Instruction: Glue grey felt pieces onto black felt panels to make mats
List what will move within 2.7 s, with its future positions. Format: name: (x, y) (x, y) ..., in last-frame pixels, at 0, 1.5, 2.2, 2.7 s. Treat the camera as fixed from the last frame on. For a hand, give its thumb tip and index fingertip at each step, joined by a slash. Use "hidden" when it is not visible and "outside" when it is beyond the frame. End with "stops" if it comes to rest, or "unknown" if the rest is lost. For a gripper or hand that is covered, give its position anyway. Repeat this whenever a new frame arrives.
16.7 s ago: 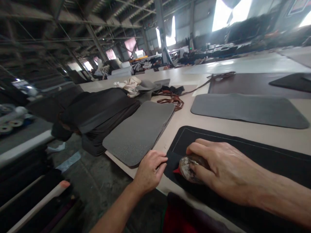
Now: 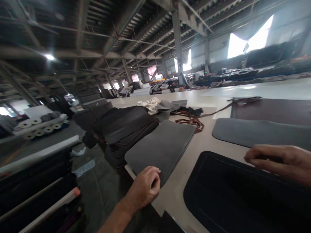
left hand: (156, 179)/(159, 182) (154, 169)/(156, 172) (154, 170)/(155, 170) (157, 176)/(157, 174)

